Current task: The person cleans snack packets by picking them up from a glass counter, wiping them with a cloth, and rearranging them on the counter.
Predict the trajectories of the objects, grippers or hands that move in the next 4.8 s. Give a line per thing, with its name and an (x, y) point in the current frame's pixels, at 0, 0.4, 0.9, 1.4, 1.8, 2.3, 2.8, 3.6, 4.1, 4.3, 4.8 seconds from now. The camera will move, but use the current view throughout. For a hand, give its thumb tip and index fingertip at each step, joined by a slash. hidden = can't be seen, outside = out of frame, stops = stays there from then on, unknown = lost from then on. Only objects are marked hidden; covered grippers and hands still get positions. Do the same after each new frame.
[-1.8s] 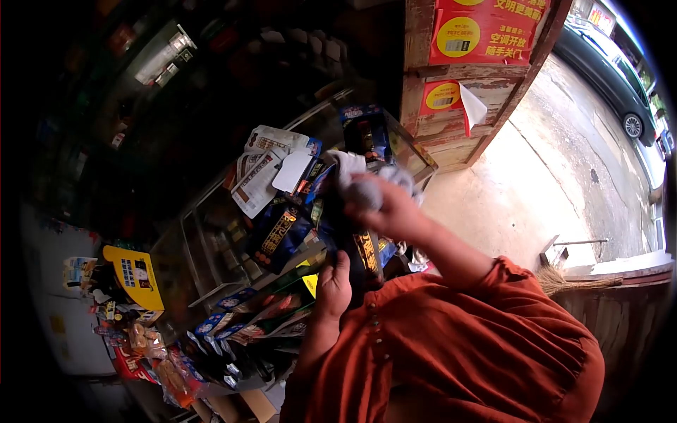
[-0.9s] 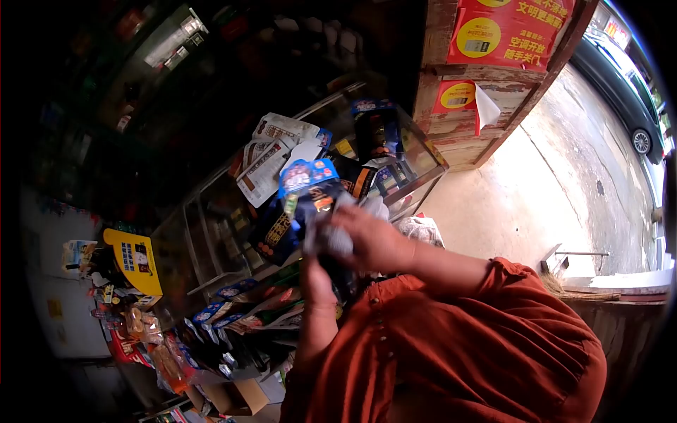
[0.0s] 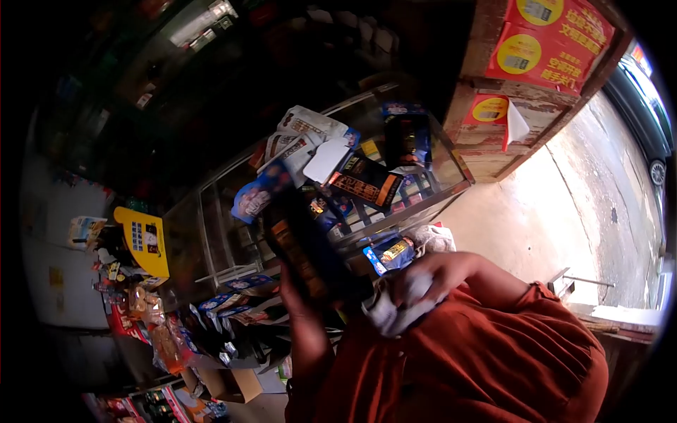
grey cloth: (400, 301) (405, 260) (356, 266) (396, 282) (447, 192) (449, 197) (460, 230) (422, 178) (418, 190) (416, 213) (396, 270)
dark snack packet with blue header: (299, 243) (302, 254) (334, 259) (348, 202) (359, 164) (356, 143) (393, 121) stops
dark snack packet with blue header: (406, 135) (406, 135) (406, 135) (406, 135) (406, 135) (423, 137) (428, 159) (412, 163) (396, 176) (411, 182) (368, 182)
left hand: (280, 262)/(300, 243) (313, 254)/(329, 253) (322, 250)/(339, 249) (330, 222)/(342, 218) (328, 174)/(331, 175) (333, 147)/(332, 151) (423, 188)/(424, 181) (405, 235)/(407, 230) (394, 241)/(399, 237) (379, 241)/(384, 230) (358, 224)/(362, 221)
right hand: (423, 293)/(400, 287) (408, 235)/(395, 232) (343, 250)/(318, 230) (408, 280)/(397, 265) (442, 158)/(440, 166) (447, 176)/(444, 174) (458, 213)/(451, 208) (413, 224)/(403, 204) (416, 238)/(401, 224) (409, 264)/(392, 253) (400, 314)/(389, 307)

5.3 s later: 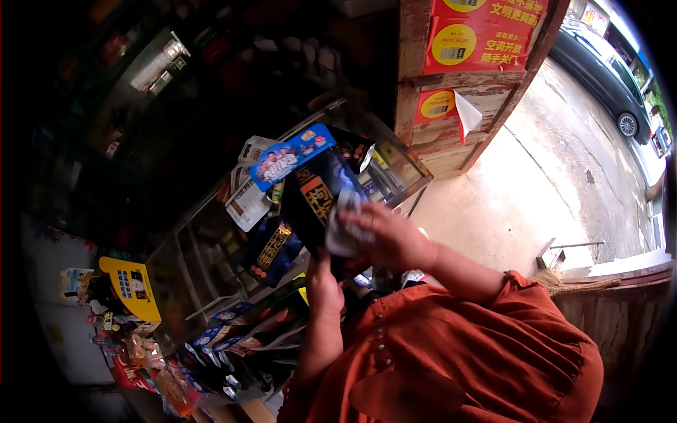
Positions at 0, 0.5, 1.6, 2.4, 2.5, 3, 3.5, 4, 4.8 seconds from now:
grey cloth: (347, 227) (385, 231) (365, 297) (401, 236) (399, 238) (383, 211) (310, 239) (348, 303) (319, 315)
dark snack packet with blue header: (315, 192) (264, 239) (307, 240) (388, 168) stops
dark snack packet with blue header: (313, 189) (313, 189) (313, 189) (317, 191) (317, 191) (323, 218) (333, 276) (292, 281) (292, 287)
left hand: (318, 248)/(329, 241) (295, 269)/(302, 275) (326, 265)/(341, 266) (324, 217)/(328, 223) (324, 213)/(329, 220) (313, 244)/(317, 232) (318, 297)/(327, 278) (275, 300)/(277, 282) (278, 293)/(282, 286)
right hand: (370, 245)/(350, 220) (384, 218)/(373, 200) (364, 331)/(354, 316) (407, 205)/(403, 207) (401, 213)/(398, 217) (398, 200)/(384, 194) (331, 258)/(315, 243) (361, 338)/(342, 335) (324, 348)/(304, 342)

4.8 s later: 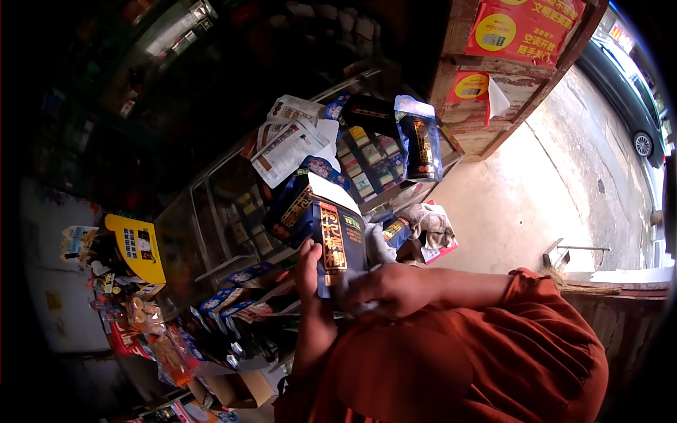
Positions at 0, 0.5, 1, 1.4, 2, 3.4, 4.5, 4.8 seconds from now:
grey cloth: (365, 270) (359, 261) (349, 196) (380, 259) (411, 260) (392, 267) (447, 247) (403, 224)
dark snack packet with blue header: (337, 238) (325, 225) (334, 245) (335, 213) (360, 239) (322, 217) (364, 164) (364, 164)
dark snack packet with blue header: (297, 205) (297, 205) (297, 205) (297, 205) (297, 205) (297, 205) (307, 205) (353, 247)
left hand: (315, 247)/(320, 240) (308, 243)/(312, 234) (298, 257)/(306, 236) (350, 260)/(350, 249) (332, 249)/(339, 255) (301, 222)/(312, 218) (280, 215)/(277, 217) (330, 266)/(327, 266)
right hand: (367, 307)/(346, 300) (354, 321)/(338, 315) (346, 241)/(337, 221) (376, 236)/(367, 228) (388, 234)/(378, 234) (394, 314)/(383, 312) (466, 234)/(455, 233) (415, 231)/(412, 214)

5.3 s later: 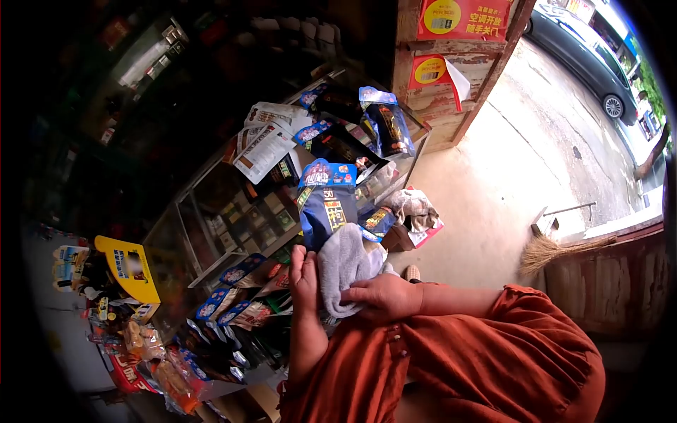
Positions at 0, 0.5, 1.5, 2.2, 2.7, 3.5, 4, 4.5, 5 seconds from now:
grey cloth: (347, 266) (379, 201) (435, 241) (378, 259) (367, 270) (396, 259) (418, 217) (316, 179) (338, 165)
dark snack packet with blue header: (330, 211) (381, 235) (287, 180) stops
white snack packet with red label: (263, 152) (263, 152) (263, 152) (263, 152) (263, 152) (261, 152) (239, 157) (322, 163) (332, 172)
left hand: (310, 252)/(315, 252) (344, 254)/(345, 263) (331, 221)/(343, 220) outside outside (245, 176)/(246, 182) (221, 169)/(220, 172) (294, 201)/(289, 204) (330, 213)/(323, 222)
right hand: (364, 309)/(341, 294) (397, 238)/(392, 228) (450, 231)/(451, 229) (410, 266)/(409, 259) (394, 280)/(392, 268) (416, 266)/(414, 256) (426, 214)/(422, 208) (326, 188)/(322, 170) (343, 179)/(340, 171)

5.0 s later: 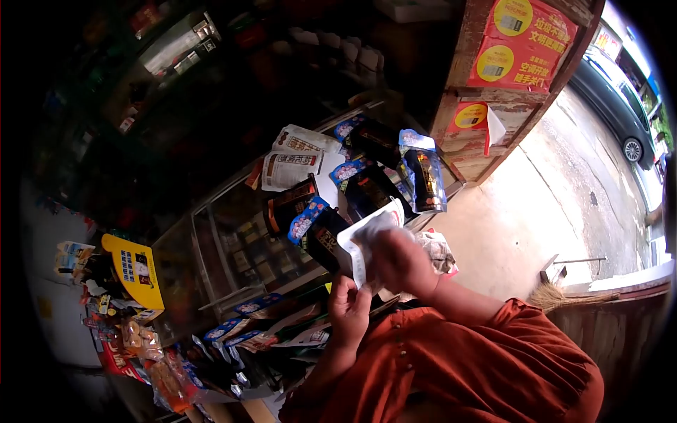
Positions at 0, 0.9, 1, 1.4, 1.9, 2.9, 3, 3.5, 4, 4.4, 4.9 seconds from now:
grey cloth: (379, 238) (418, 269) (422, 272) (452, 209) (393, 298) (383, 242) (380, 269) (383, 280) hidden hidden hidden
white snack packet with red label: (368, 235) (391, 257) (376, 264) (375, 276) (368, 257) (388, 248) (356, 239) (334, 244) (387, 271) stops
left hand: (364, 284)/(356, 293) (340, 303)/(340, 273) (353, 305)/(365, 283) (374, 319)/(374, 300) (369, 311)/(369, 292) (383, 311)/(374, 288) (369, 310)/(365, 289) (325, 275)/(350, 263) (388, 293)/(384, 278) stops
right hand: (382, 252)/(381, 245) (425, 257)/(416, 231) (412, 263)/(409, 234) (441, 229)/(441, 204) (390, 329)/(385, 319) (369, 290)/(360, 272) (370, 310)/(359, 297) (401, 324)/(390, 317) (406, 298)/(402, 287) (406, 282)/(401, 279) (405, 274)/(401, 273)

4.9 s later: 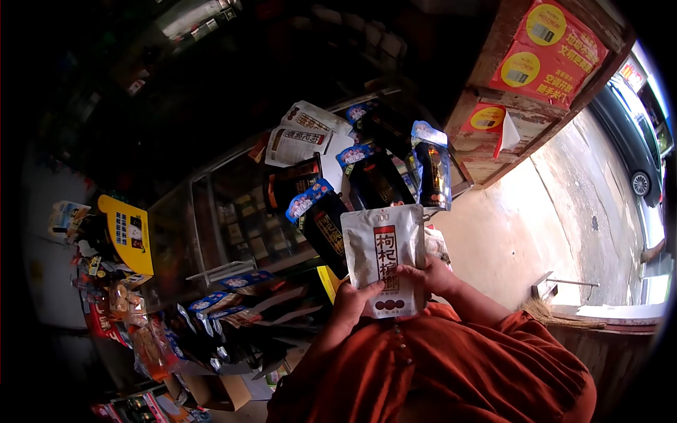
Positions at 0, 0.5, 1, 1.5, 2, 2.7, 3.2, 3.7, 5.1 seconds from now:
grey cloth: hidden (416, 270) (426, 262) (420, 259) (382, 216) (411, 274) (356, 320) hidden (489, 406)
white snack packet with red label: (385, 259) (333, 153) (339, 144) stops
dark snack packet with blue header: (296, 181) (296, 181) (299, 186) (261, 168) (416, 194) (372, 301) (375, 299) (381, 318) (456, 374)
left hand: (380, 284)/(377, 273) (321, 161)/(321, 161) (273, 187)/(266, 190) (221, 186)/(213, 189) (364, 249)/(352, 224) (377, 298)/(374, 282) (400, 332)/(400, 314) (368, 320)/(366, 297) (452, 356)/(479, 344)
right hand: (400, 269)/(396, 267) (422, 255)/(416, 262) (440, 253)/(437, 256) (432, 241)/(426, 246) (365, 277)/(348, 246) (423, 265)/(417, 259) (421, 304)/(406, 298) (409, 342)/(406, 324) (485, 419)/(478, 421)

